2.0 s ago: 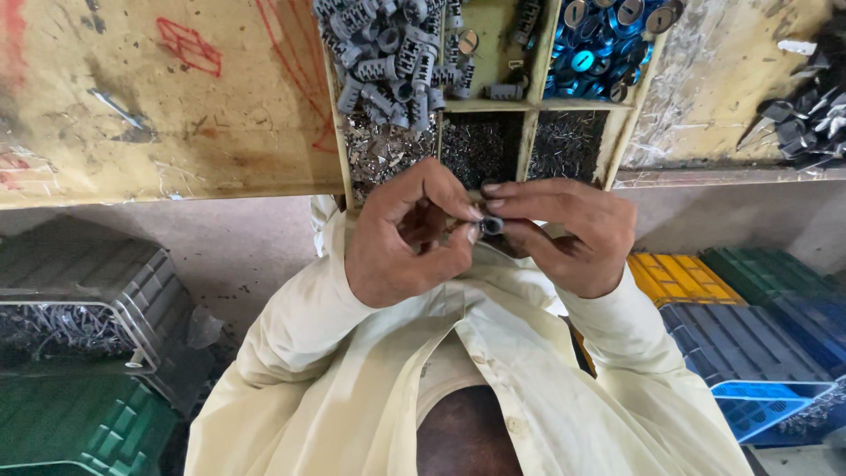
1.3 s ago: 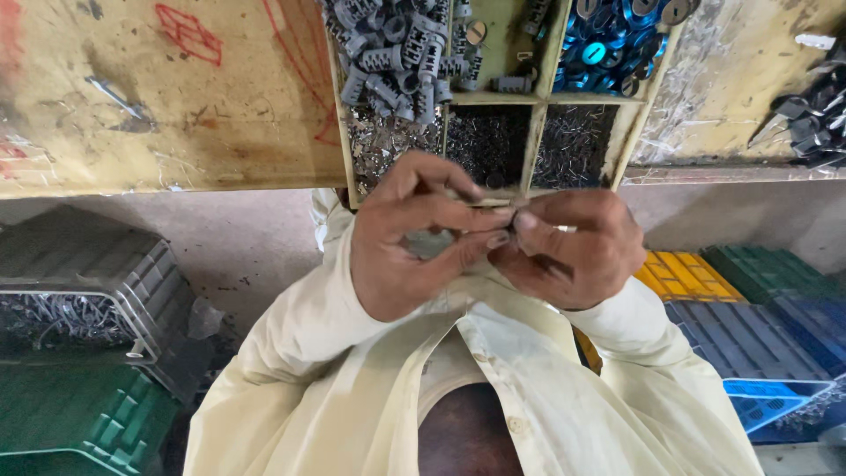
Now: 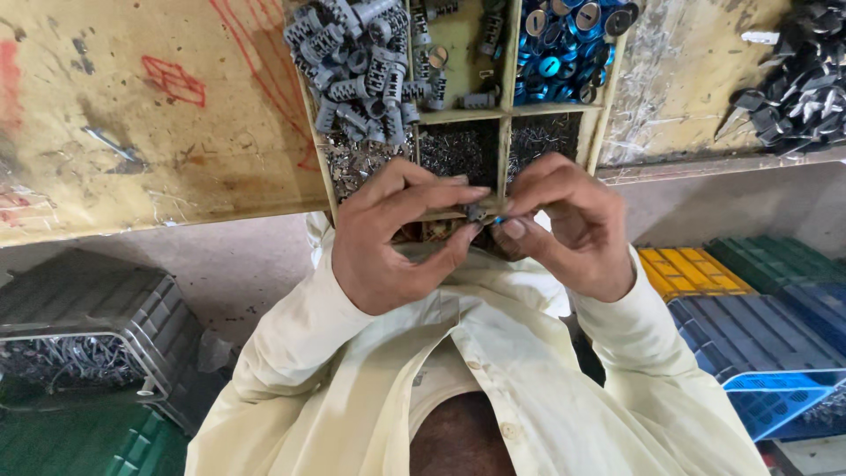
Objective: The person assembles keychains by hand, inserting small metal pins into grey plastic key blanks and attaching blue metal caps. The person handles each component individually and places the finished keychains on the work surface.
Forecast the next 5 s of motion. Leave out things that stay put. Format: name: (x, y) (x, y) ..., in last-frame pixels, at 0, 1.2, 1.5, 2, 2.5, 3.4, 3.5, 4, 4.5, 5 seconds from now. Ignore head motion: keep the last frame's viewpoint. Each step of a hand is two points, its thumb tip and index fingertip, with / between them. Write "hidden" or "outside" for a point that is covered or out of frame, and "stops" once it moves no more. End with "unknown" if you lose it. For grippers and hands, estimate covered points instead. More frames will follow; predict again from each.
grey plastic lock cylinder: (473, 213) (553, 215) (545, 209) (507, 219) hidden hidden hidden hidden hidden hidden
blue metal cap: (498, 221) (572, 221) (564, 214) (524, 222) hidden hidden hidden hidden hidden hidden
black-headed keys on a ring: hidden (769, 97) (758, 79) (613, 172) (538, 208) hidden hidden hidden hidden hidden
left hand: (465, 240)/(474, 192) (552, 236)/(569, 205) (544, 228)/(559, 201) (511, 231)/(524, 200) (502, 220)/(518, 205) (331, 255)/(314, 238) (338, 264)/(319, 241) (317, 238)/(308, 229) (352, 249)/(341, 227) (415, 246)/(429, 213)
right hand: (508, 222)/(515, 211) (744, 109)/(799, 74) (739, 112)/(790, 67) (605, 212)/(640, 204) (548, 249)/(581, 240) (421, 210)/(421, 196) (426, 217)/(431, 200) (427, 224)/(422, 207) (433, 225)/(442, 201) (473, 214)/(468, 211)

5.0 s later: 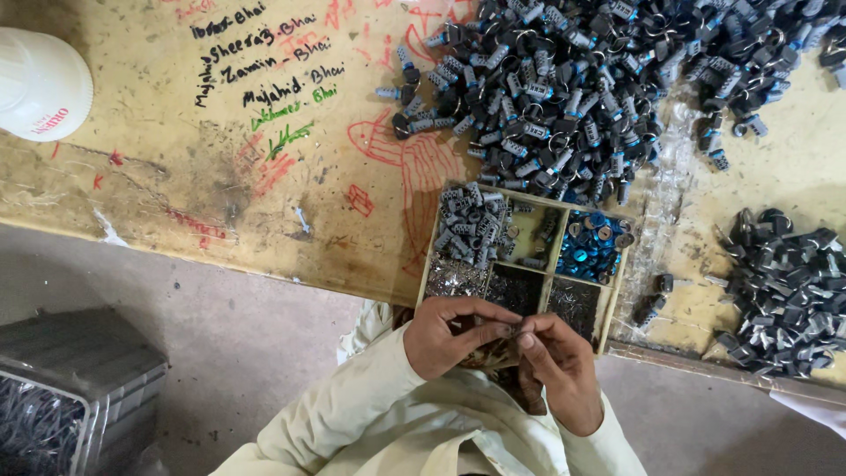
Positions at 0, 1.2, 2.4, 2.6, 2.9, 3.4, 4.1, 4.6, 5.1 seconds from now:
small metal pin: (517, 327) (532, 327) (533, 331) (533, 325) (538, 327) (530, 329) (559, 336) (549, 331) hidden
left hand: (498, 332)/(510, 316) (516, 333)/(524, 324) (523, 336)/(528, 328) (522, 333)/(525, 320) (529, 332)/(531, 319) (524, 336)/(527, 326) (544, 337)/(557, 337) (535, 329)/(547, 336) (520, 342)/(520, 331)
right hand: (527, 338)/(522, 337) (542, 330)/(532, 328) (537, 344)/(541, 335) (540, 339)/(544, 330) (542, 338)/(544, 329) (570, 311)/(579, 307) (575, 348)/(593, 349) (553, 336)/(572, 336) (537, 336)/(560, 333)

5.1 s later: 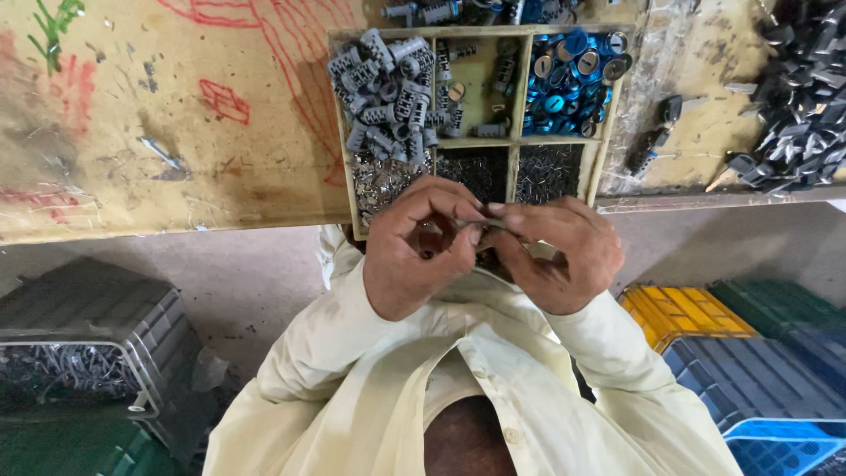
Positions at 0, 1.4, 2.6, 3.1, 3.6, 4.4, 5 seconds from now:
grey plastic lock cylinder: (484, 225) (483, 235) (518, 217) (519, 241) (530, 255) (456, 224) hidden
blue metal cap: hidden hidden (545, 226) (523, 246) (542, 259) (471, 228) hidden
black-headed keys on a ring: (660, 132) (660, 132) (660, 132) (660, 132) (660, 132) (515, 238) hidden
left hand: (474, 239)/(472, 225) (478, 247)/(459, 230) (509, 234)/(518, 196) (510, 255)/(524, 221) (528, 279)/(541, 247) (492, 255)/(505, 240) (429, 280)/(414, 252)
right hand: (496, 224)/(525, 220) (505, 235)/(501, 222) (554, 239)/(565, 225) (536, 246)/(534, 234) (608, 195)/(598, 187) (536, 251)/(564, 237) (553, 155)/(591, 111)

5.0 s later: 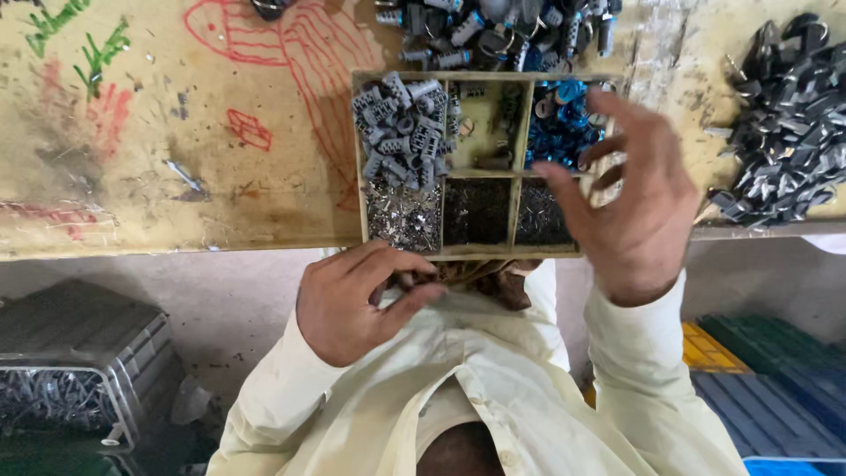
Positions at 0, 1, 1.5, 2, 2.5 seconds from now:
left hand: (436, 295)/(423, 270) (423, 255)/(418, 240) (458, 247)/(463, 233) (486, 259)/(495, 240) (489, 261)/(490, 245)
right hand: (548, 185)/(579, 149) (487, 241)/(484, 233) (506, 236)/(508, 226) (516, 253)/(522, 251) (507, 255)/(516, 252)

